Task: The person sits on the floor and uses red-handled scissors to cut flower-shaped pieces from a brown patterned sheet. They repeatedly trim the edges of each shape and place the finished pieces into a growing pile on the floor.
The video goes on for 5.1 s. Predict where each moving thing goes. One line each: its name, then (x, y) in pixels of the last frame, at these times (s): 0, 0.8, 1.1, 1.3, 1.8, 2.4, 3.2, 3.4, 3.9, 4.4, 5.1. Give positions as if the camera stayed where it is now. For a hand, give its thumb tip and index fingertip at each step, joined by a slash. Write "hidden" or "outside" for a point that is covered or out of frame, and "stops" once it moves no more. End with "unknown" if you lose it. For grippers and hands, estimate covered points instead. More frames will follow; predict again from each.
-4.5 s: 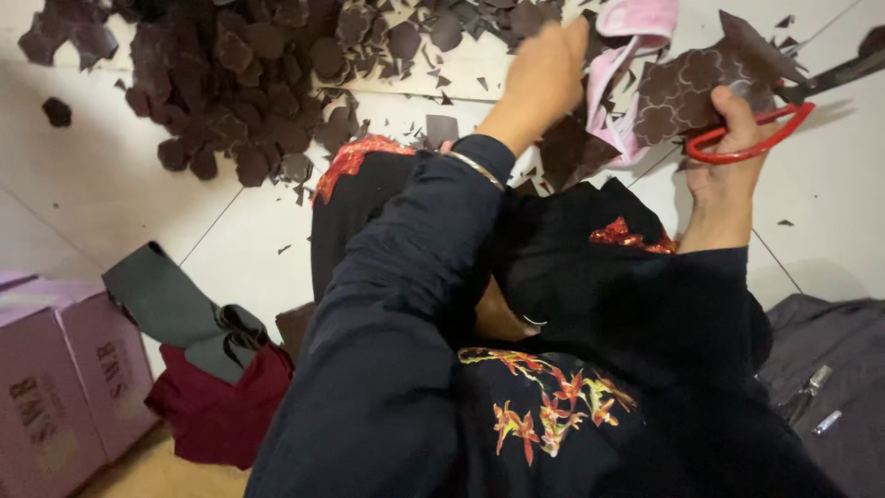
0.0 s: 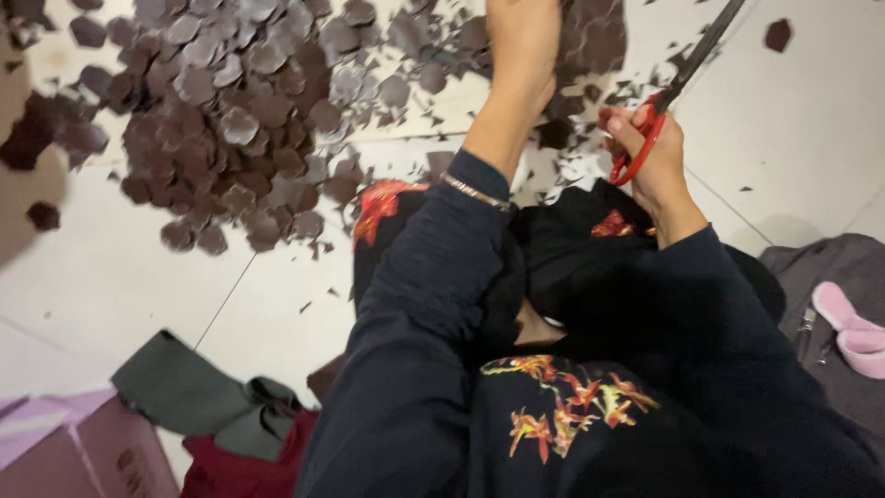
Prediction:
red-handled scissors: (661, 102) (742, 80) (770, 85) (734, 87) (720, 76) (720, 75) (724, 83) (709, 83) (715, 82) (715, 74) (656, 84)
brown flower-patterned sheet: hidden (661, 30) (645, 49) (668, 79) (614, 53) (618, 36) (647, 49) (656, 46) (662, 78) (654, 61) (641, 27)
right hand: (615, 123)/(636, 126) (690, 99)/(720, 88) (726, 85)/(748, 80) (704, 85)/(721, 75) (692, 73)/(699, 77) (689, 75)/(697, 77) (693, 83)/(702, 85) (684, 80)/(683, 87) (666, 97)/(686, 88) (672, 83)/(683, 79) (634, 98)/(628, 91)

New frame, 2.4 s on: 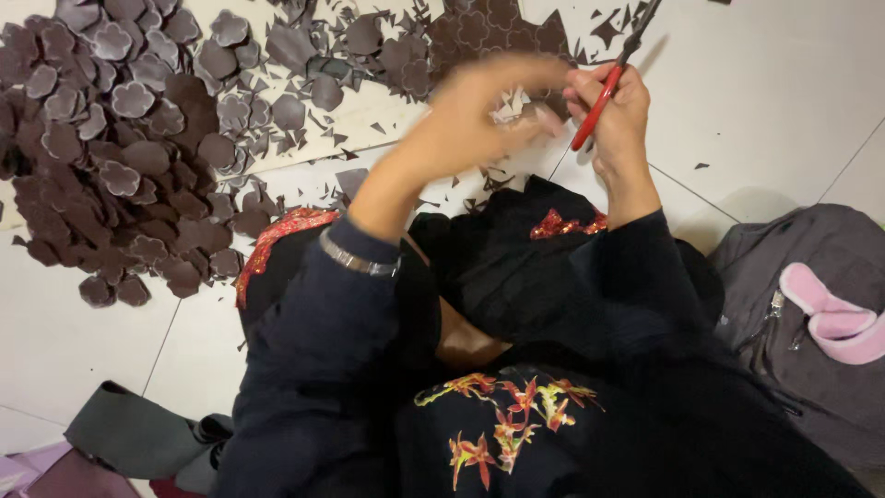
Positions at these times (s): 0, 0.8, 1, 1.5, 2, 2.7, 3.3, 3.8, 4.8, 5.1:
red-handled scissors: (617, 72) (623, 80) (602, 84) (608, 82) (605, 74) (543, 91) (531, 96) (536, 94) stops
brown flower-patterned sheet: (495, 37) (532, 48) (535, 47) (546, 86) (535, 66) (507, 31) (530, 33) (532, 36) (539, 41) (539, 40)
left hand: (525, 160)/(531, 109) (472, 80)/(456, 68) (480, 83)/(471, 69) (516, 111)/(524, 60) (509, 79)/(494, 69) (480, 28)/(476, 17) (499, 45)/(486, 13) (506, 42)/(499, 25) (505, 43)/(493, 46) (502, 43)/(494, 26)
right hand: (582, 75)/(592, 76) (588, 83)/(601, 83) (572, 85)/(577, 89) (556, 106)/(578, 92) (558, 90)/(573, 82) (520, 111)/(516, 100) (510, 121)/(506, 110) (532, 114)/(508, 112) (551, 117)/(532, 128) (547, 119)/(537, 131)

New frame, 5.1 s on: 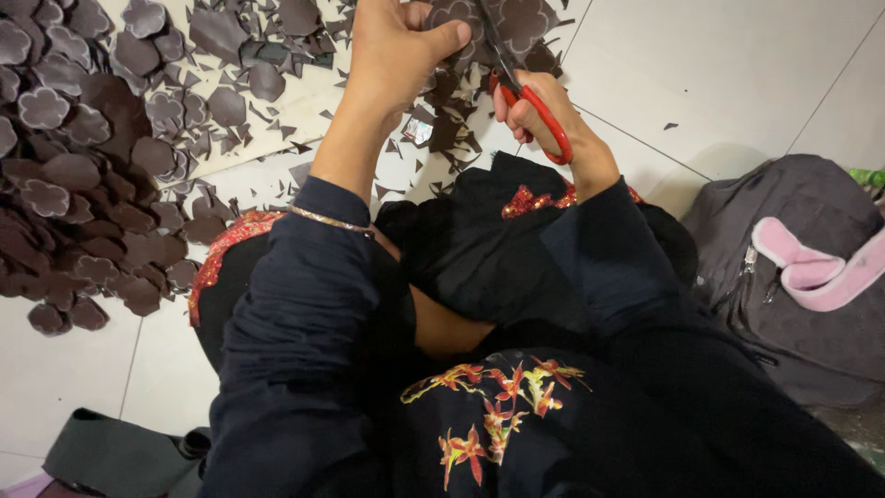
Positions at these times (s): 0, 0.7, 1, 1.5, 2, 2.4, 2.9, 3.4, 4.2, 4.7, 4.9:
red-handled scissors: (509, 77) (496, 135) (483, 128) (507, 121) (510, 85) (510, 81) (508, 86) (510, 92) stops
brown flower-patterned sheet: (503, 22) (489, 72) (469, 66) (483, 15) (507, 10) (510, 8) (508, 23) (518, 46) (518, 52) stops
left hand: (465, 28)/(454, 10) (456, 86)/(454, 21) (441, 78)/(437, 15) (470, 52)/outside (484, 37)/outside (484, 34)/outside (480, 33)/outside (482, 39)/(474, 27) (484, 48)/(473, 38) (482, 49)/(477, 46) (480, 50)/(475, 51)
right hand: (519, 108)/(509, 119) (482, 160)/(483, 160) (473, 153)/(471, 156) (485, 110)/(483, 120) (520, 112)/(498, 123) (527, 114)/(493, 116) (524, 119)/(486, 119) (531, 127)/(501, 132) (531, 128)/(496, 133) (535, 131)/(512, 139) (532, 130)/(513, 138)

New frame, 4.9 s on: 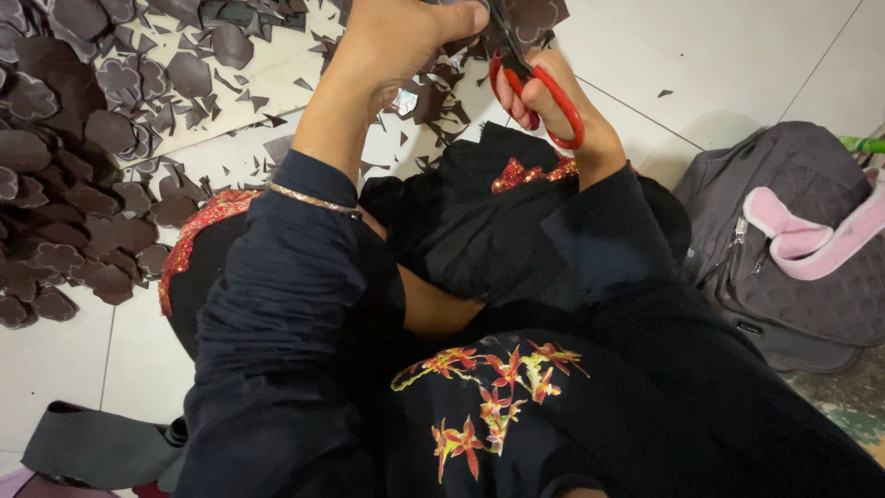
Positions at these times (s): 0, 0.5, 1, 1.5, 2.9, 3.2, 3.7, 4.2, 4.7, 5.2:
red-handled scissors: (516, 62) (511, 61) (515, 59) (518, 56) (505, 49) (507, 47) (508, 46) (516, 40) (505, 49) (506, 48)
left hand: (479, 12)/(474, 13) (476, 12)/(470, 14) (474, 15)/(469, 15) (465, 3)/(461, 5) (464, 1)/(460, 3) outside/(453, 0) outside/(446, 0) outside (460, 7)/(459, 11) (457, 9)/(458, 13)
right hand: (538, 97)/(514, 109) (536, 97)/(496, 102) (543, 99)/(517, 109) (541, 93)/(529, 108) (533, 86)/(490, 90) (534, 85)/(506, 97) (531, 80)/(514, 99) (542, 70)/(481, 68) (525, 83)/(469, 78) (538, 84)/(480, 83)

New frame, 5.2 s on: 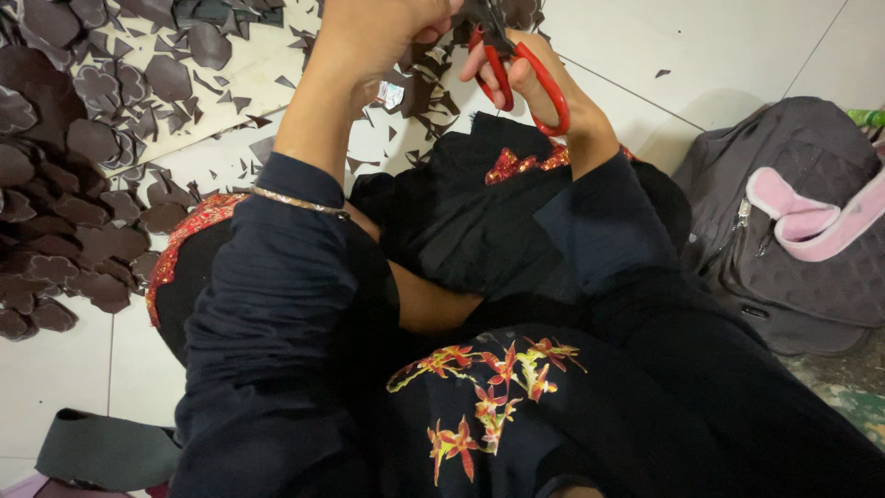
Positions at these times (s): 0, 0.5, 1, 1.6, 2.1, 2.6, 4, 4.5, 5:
red-handled scissors: (499, 40) (503, 39) (497, 36) (500, 35) (507, 30) (503, 40) (499, 35) (506, 35) (517, 35)
left hand: (447, 1)/(449, 5) outside outside outside outside outside/(440, 1) outside stops
right hand: (532, 77)/(474, 76) (534, 78)/(500, 90) (527, 70)/(490, 85) (532, 69)/(498, 89) (542, 67)/(475, 68) (529, 77)/(476, 75) (532, 66)/(489, 83) (537, 72)/(505, 89) (549, 70)/(519, 87)

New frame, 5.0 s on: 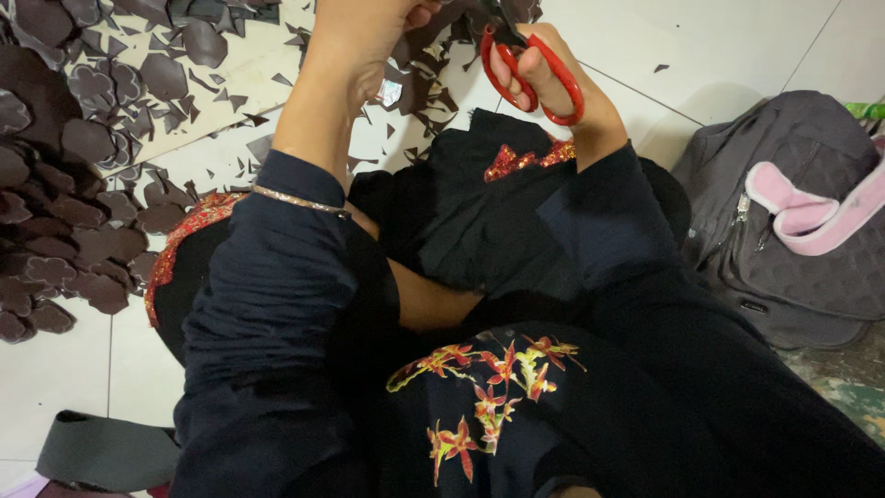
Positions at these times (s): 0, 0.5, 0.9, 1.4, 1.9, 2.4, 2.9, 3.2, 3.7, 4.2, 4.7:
red-handled scissors: (509, 32) (518, 24) (499, 35) (502, 37) (506, 37) (499, 35) (508, 35) (512, 7) outside outside outside
brown flower-shaped cutout: (455, 6) (458, 6) (461, 7) (458, 12) (452, 12) (451, 9) (452, 10) outside outside hidden hidden
right hand: (540, 68)/(513, 85) (553, 56)/(488, 70) (536, 79)/(470, 70) (538, 76)/(483, 81) (536, 75)/(505, 88) (535, 67)/(498, 94) (538, 65)/(506, 89) (517, 32)/(475, 34) outside/(495, 17) outside/(498, 15) outside/(499, 15)

